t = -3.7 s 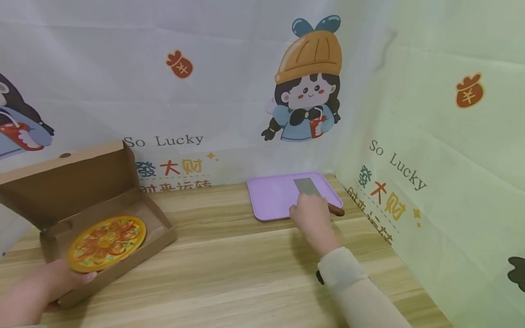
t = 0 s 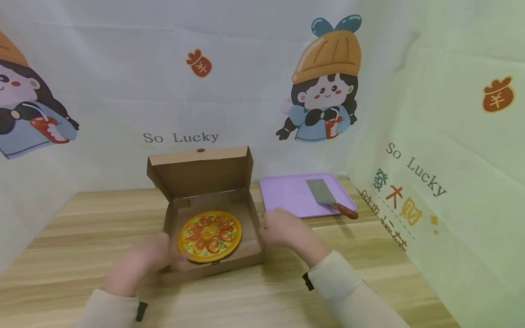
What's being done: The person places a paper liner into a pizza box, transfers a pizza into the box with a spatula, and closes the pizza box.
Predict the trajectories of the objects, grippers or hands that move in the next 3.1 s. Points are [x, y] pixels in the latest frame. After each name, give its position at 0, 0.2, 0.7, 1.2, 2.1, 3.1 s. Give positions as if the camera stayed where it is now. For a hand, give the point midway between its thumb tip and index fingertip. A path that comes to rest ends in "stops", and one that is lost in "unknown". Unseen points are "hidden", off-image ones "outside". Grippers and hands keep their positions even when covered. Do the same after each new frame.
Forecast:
cardboard pizza box: [208, 215] [208, 215] [208, 215] [209, 220] [213, 231] [213, 232]
left hand: [181, 243] [171, 195] [160, 157] [159, 170] [176, 240] [179, 250]
right hand: [259, 225] [255, 189] [245, 161] [245, 167] [244, 225] [248, 237]

